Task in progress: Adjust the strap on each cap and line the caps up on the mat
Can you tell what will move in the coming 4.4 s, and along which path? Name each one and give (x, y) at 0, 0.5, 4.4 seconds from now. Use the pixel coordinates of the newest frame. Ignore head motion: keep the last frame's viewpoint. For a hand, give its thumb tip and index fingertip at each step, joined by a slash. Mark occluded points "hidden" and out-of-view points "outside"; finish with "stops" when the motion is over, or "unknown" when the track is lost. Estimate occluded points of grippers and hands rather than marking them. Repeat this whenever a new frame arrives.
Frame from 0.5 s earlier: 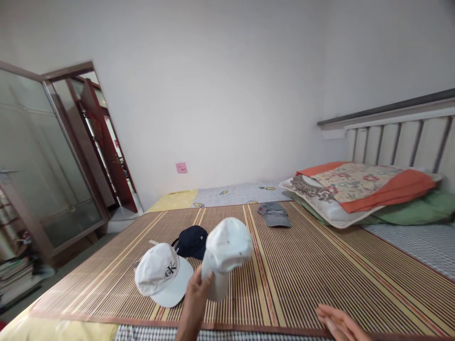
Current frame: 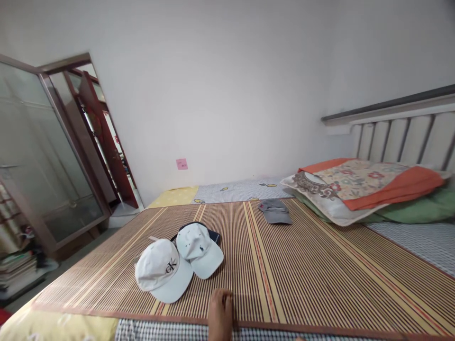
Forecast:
gray cap: (275, 211) (275, 211) (270, 328)
left hand: (228, 295)/(230, 296) (241, 286)/(238, 269) (257, 299)/(261, 312)

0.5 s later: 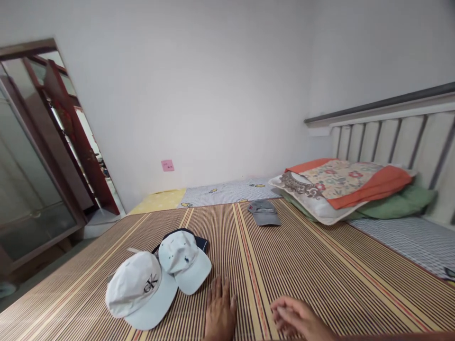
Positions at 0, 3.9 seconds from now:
gray cap: (264, 212) outside
left hand: (230, 298)/(227, 278) (246, 336)/outside

